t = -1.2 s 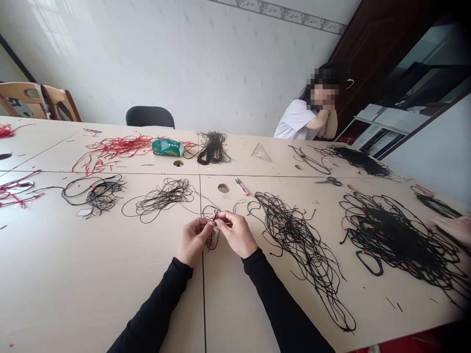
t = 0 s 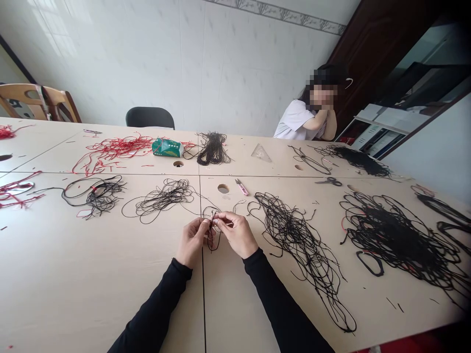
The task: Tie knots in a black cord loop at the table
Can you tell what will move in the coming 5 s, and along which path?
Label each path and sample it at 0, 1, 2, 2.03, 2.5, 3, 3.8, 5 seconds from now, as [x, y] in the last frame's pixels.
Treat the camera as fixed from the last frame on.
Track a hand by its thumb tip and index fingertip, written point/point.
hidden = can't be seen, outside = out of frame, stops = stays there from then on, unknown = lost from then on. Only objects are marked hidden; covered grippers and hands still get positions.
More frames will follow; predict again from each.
left hand: [213, 219]/[213, 228] [213, 219]/[208, 218] [209, 218]/[205, 219] [208, 217]/[204, 219] [194, 211]/[191, 216] [195, 212]/[191, 216] [211, 218]/[210, 220] [216, 220]/[211, 225]

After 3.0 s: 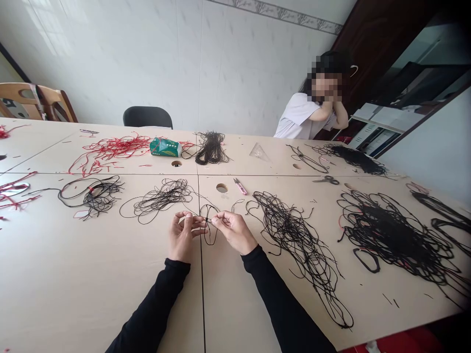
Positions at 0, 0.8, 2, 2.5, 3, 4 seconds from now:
left hand: [193, 211]/[189, 216] [209, 217]/[209, 220] [214, 220]/[210, 224] [205, 215]/[208, 220] [207, 222]/[201, 227] [214, 219]/[213, 225]
right hand: [212, 219]/[211, 223] [213, 218]/[212, 221] [214, 216]/[210, 218] [214, 218]/[212, 225] [231, 207]/[229, 209] [213, 219]/[214, 222]

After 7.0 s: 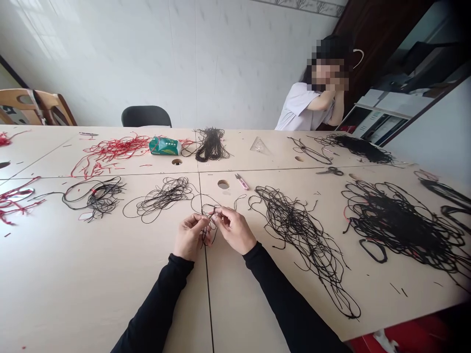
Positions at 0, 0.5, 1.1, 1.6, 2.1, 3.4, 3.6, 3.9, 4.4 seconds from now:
left hand: [211, 217]/[206, 222] [210, 215]/[208, 219] [207, 214]/[206, 217] [207, 213]/[207, 215] [204, 211]/[202, 213] [214, 216]/[210, 217] [213, 214]/[210, 217] [211, 213]/[207, 217] [206, 212]/[203, 217]
right hand: [215, 215]/[209, 213] [215, 215]/[212, 215] [212, 216]/[210, 221] [213, 221]/[210, 218] [215, 219]/[210, 216] [215, 213]/[216, 220] stops

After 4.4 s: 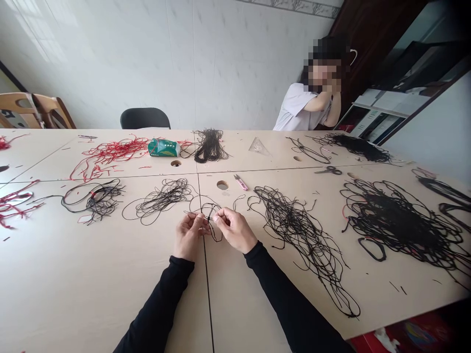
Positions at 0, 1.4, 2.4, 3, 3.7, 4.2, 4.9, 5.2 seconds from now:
left hand: [204, 214]/[202, 219] [217, 221]/[215, 224] [204, 212]/[203, 218] [218, 225]/[213, 234] [210, 216]/[212, 222] [210, 215]/[209, 220] [209, 215]/[210, 221] [203, 213]/[202, 218]
right hand: [215, 217]/[216, 223] [215, 212]/[216, 221] [216, 216]/[215, 221] [209, 221]/[207, 219] [213, 214]/[214, 217] [215, 214]/[217, 219] [215, 214]/[218, 219] [207, 222]/[207, 222]

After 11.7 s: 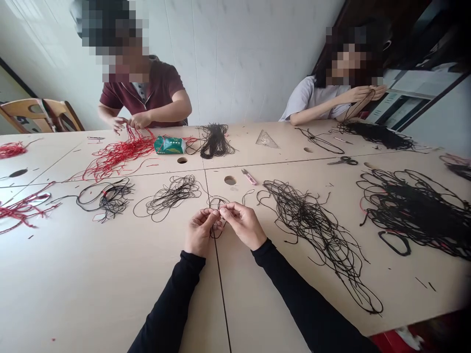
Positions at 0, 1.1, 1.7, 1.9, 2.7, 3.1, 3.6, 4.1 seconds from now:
left hand: [219, 211]/[216, 214] [219, 212]/[217, 213] [220, 212]/[218, 214] [223, 214]/[214, 211] [223, 212]/[218, 214] [213, 208]/[208, 210] [203, 206]/[199, 209] [202, 205]/[198, 209]

